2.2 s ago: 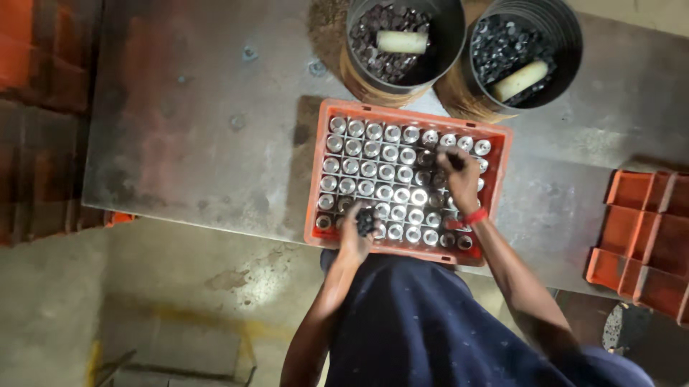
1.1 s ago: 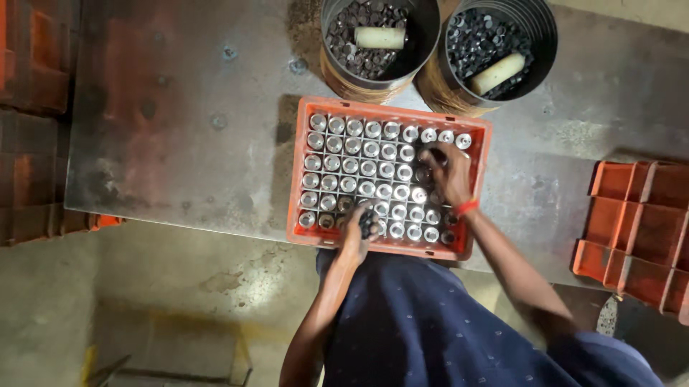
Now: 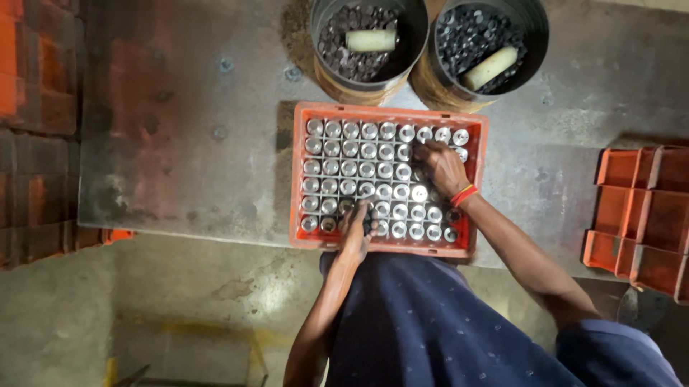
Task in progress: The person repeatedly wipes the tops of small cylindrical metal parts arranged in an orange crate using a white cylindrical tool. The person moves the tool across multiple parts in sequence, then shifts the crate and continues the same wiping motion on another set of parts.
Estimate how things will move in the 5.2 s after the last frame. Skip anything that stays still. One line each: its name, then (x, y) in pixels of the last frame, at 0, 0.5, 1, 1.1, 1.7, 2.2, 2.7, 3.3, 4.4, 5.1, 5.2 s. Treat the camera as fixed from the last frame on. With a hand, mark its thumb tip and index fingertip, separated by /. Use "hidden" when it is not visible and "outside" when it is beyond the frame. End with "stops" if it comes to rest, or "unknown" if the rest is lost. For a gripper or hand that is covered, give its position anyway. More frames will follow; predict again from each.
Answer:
handful of small black caps: (367, 219) (363, 229) (372, 225) (380, 219) (382, 222) (383, 227) (399, 228) (403, 218) (394, 216) (401, 216) (401, 213)
left hand: (363, 203)/(373, 202) (359, 211)/(367, 213) (374, 211)/(378, 199) (386, 215)/(386, 202) (382, 208)/(387, 197) (382, 210)/(389, 211) (403, 210)/(411, 212) (409, 209)/(415, 203) (391, 198)/(404, 200) (412, 213)/(401, 197) (410, 208)/(403, 197)
right hand: (423, 161)/(415, 151) (426, 182)/(429, 174) (403, 202)/(403, 197) (393, 216)/(385, 214) (418, 205)/(423, 191) (438, 209)/(433, 195) (426, 218)/(424, 210) (426, 217)/(430, 198) (456, 188)/(455, 177) (410, 231)/(410, 221) (412, 229)/(411, 220)

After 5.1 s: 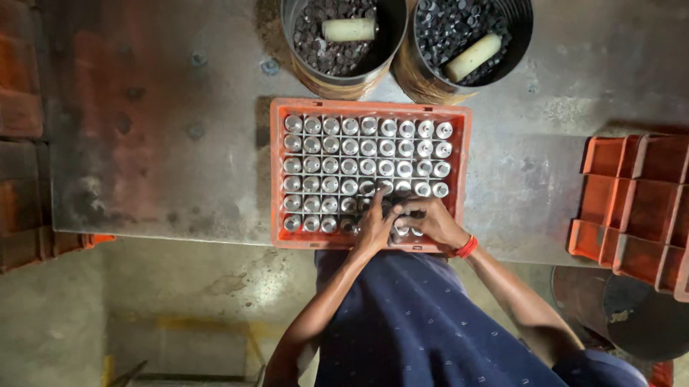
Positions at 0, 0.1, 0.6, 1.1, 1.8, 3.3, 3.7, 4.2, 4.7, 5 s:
handful of small black caps: (388, 209) (388, 206) (372, 213) (384, 210) hidden (365, 209) (339, 214) (360, 212) stops
left hand: (399, 206)/(387, 189) (396, 201)/(389, 189) (366, 196)/(371, 196) (382, 188)/(391, 186) (358, 195)/(360, 194) (349, 197)/(367, 189) (329, 197)/(341, 198) (362, 195)/(370, 190) (356, 192)/(365, 197) (352, 193)/(362, 197)
right hand: (396, 225)/(396, 214) (398, 222)/(397, 213) (425, 159)/(419, 150) (410, 188)/(410, 179) (464, 48)/(467, 42) (347, 226)/(344, 217) (433, 138)/(432, 129) (403, 166)/(404, 154) (450, 141)/(449, 131) (446, 137)/(443, 129)

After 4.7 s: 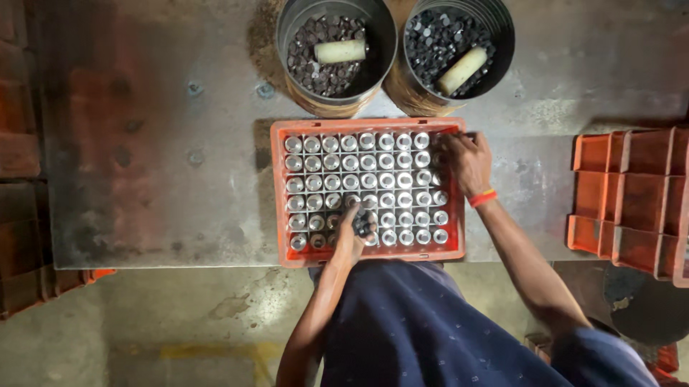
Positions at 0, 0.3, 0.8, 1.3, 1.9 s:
white cylindrical tool: (463, 70) (463, 70) (463, 70) (461, 73) (486, 152)
left hand: (356, 205)/(364, 209) (352, 206)/(362, 209) (434, 215)/(430, 207) (314, 218)/(314, 207) (289, 176)/(282, 181)
right hand: (444, 150)/(442, 140) (439, 145)/(435, 138) (424, 173)/(408, 175) (470, 67)/(461, 38) (491, 150)/(507, 121)

